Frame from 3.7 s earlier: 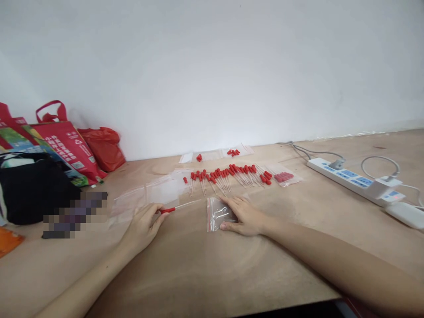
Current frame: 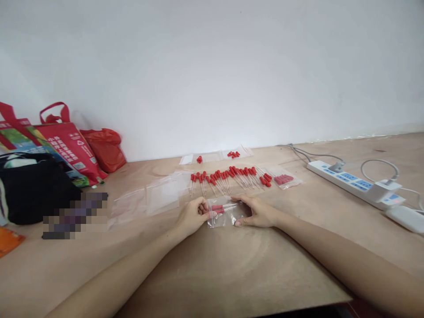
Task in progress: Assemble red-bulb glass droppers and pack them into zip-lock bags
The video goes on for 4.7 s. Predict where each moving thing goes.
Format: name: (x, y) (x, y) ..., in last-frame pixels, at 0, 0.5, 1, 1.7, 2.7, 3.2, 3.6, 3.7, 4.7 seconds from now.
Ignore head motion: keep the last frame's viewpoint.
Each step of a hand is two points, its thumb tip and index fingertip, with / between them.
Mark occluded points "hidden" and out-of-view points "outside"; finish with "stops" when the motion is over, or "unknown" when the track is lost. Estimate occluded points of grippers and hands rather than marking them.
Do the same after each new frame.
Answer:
red-bulb glass dropper: (192, 185) (190, 181) (190, 188) (190, 204) (220, 210) (224, 209) stops
red-bulb glass dropper: (195, 185) (195, 185) (195, 185) (195, 185) (195, 185) (195, 185) (189, 177) (184, 177) (197, 218)
left hand: (214, 214)/(207, 212) (193, 177)/(190, 176) unknown

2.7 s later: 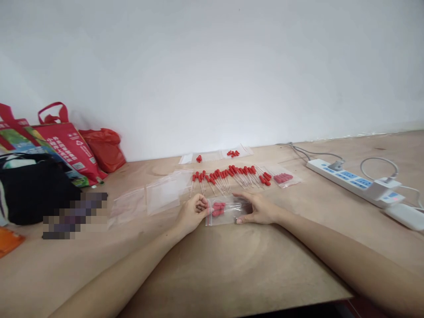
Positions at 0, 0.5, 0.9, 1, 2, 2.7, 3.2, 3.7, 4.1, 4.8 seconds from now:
red-bulb glass dropper: (193, 185) (193, 185) (188, 176) (184, 176) (196, 217) (219, 215) (223, 214) stops
red-bulb glass dropper: (199, 181) (199, 181) (199, 181) (199, 181) (199, 181) (199, 181) (199, 181) (198, 179) (178, 189) (184, 212)
left hand: (213, 209)/(207, 207) (194, 179)/(192, 178) (190, 172)/(187, 168) (185, 172)/(185, 168) (190, 221)/(186, 216) (205, 219)/(210, 215) (197, 197)/(195, 196) (197, 181)/(197, 175) (183, 194)/(182, 190) (197, 219)/(197, 211)

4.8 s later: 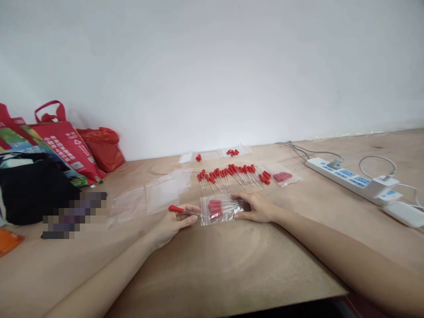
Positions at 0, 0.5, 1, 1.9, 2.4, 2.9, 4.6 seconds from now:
clear zip-lock bag: (223, 209) (223, 211) (222, 209) (223, 209) (223, 211) (222, 213) (187, 184)
red-bulb glass dropper: (184, 211) (182, 214) (188, 217) (213, 217) (223, 216) (223, 219) hidden
left hand: (197, 218)/(197, 210) (182, 210)/(188, 213) (194, 218)/(196, 212) (205, 220)/(202, 219) (212, 221)/(206, 217) (210, 225)/(203, 208) (157, 186)/(148, 184)
right hand: (236, 219)/(230, 197) (236, 219)/(230, 198) (236, 219)/(230, 198) (236, 219)/(231, 198) (237, 219)/(230, 198) (237, 221)/(229, 199) (232, 227)/(223, 203)

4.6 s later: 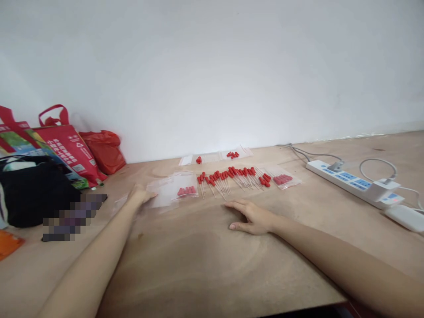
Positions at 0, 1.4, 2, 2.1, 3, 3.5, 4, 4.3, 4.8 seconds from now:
clear zip-lock bag: (142, 198) (222, 210) (225, 216) (225, 216) (225, 217) (225, 217) (225, 218) (226, 217) (228, 217)
red-bulb glass dropper: hidden hidden hidden hidden (211, 182) (202, 187) (191, 213) (211, 214) (227, 213)
left hand: (158, 188)/(148, 186) (206, 216)/(202, 205) (218, 215)/(209, 219) (217, 213)/(207, 217) (212, 181)/(214, 184) (192, 184)/(195, 186) (173, 213)/(180, 211) (202, 217)/(202, 214) (213, 218)/(212, 216)
right hand: (232, 231)/(223, 206) (242, 212)/(232, 196) (227, 237)/(221, 204) (228, 238)/(222, 202) (231, 233)/(225, 204) (232, 233)/(224, 204) (232, 233)/(225, 204) (232, 234)/(225, 204) (240, 236)/(228, 202)

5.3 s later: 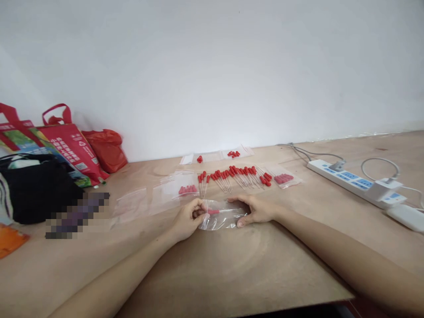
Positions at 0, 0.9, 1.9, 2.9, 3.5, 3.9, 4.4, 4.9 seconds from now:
red-bulb glass dropper: (207, 185) hidden (197, 206) (223, 213) stops
red-bulb glass dropper: (200, 185) (200, 185) (200, 185) (200, 185) (200, 185) (194, 185) (187, 207) (209, 218)

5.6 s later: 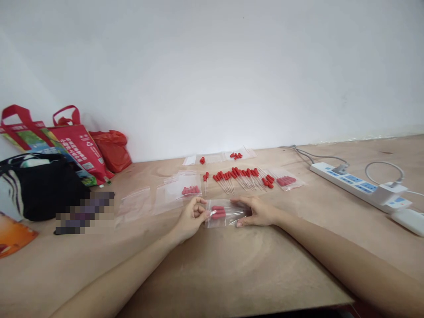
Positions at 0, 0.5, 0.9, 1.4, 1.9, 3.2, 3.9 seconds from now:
red-bulb glass dropper: (205, 184) (205, 184) (204, 181) (184, 199) (191, 206) (208, 212) (219, 210)
left hand: (213, 213)/(206, 206) (205, 181)/(203, 179) (210, 168)/(207, 166) (177, 193)/(174, 190) (184, 203)/(180, 201) (205, 218)/(199, 215) (211, 212)/(210, 213)

